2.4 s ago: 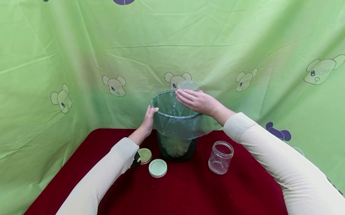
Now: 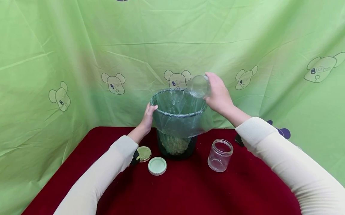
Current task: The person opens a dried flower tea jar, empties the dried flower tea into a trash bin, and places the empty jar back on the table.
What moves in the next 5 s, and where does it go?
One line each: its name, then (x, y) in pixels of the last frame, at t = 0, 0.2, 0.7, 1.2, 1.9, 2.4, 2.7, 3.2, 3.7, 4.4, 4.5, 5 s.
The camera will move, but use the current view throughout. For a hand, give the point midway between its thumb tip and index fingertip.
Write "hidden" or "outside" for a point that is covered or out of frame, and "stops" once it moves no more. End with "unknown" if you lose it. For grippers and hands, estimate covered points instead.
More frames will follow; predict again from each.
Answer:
short clear plastic jar: (199, 87) (205, 87) (217, 93) (224, 104) (211, 131) (199, 151) (192, 163) (187, 178) (186, 182) stops
left hand: (159, 103) (159, 103) (159, 103) (159, 103) (158, 102) (158, 102) (158, 102) (158, 102) (158, 103) (157, 102) (155, 102) (151, 102)
right hand: (210, 85) (214, 88) (222, 94) (228, 105) (215, 133) (203, 154) (196, 166) (192, 182) (190, 186) (191, 183) (192, 181) (195, 168)

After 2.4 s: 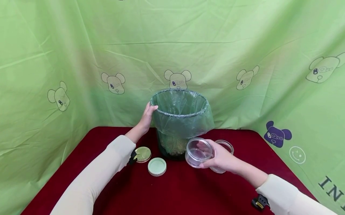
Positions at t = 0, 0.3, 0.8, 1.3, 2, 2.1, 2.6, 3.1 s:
short clear plastic jar: (199, 152) (192, 164) (187, 180) (186, 183) stops
left hand: (158, 103) (158, 102) (158, 102) (158, 103) (157, 103) (155, 102) (151, 102) (143, 101)
right hand: (203, 155) (197, 167) (192, 184) (190, 187) (191, 184) (192, 183) (195, 170) (209, 145)

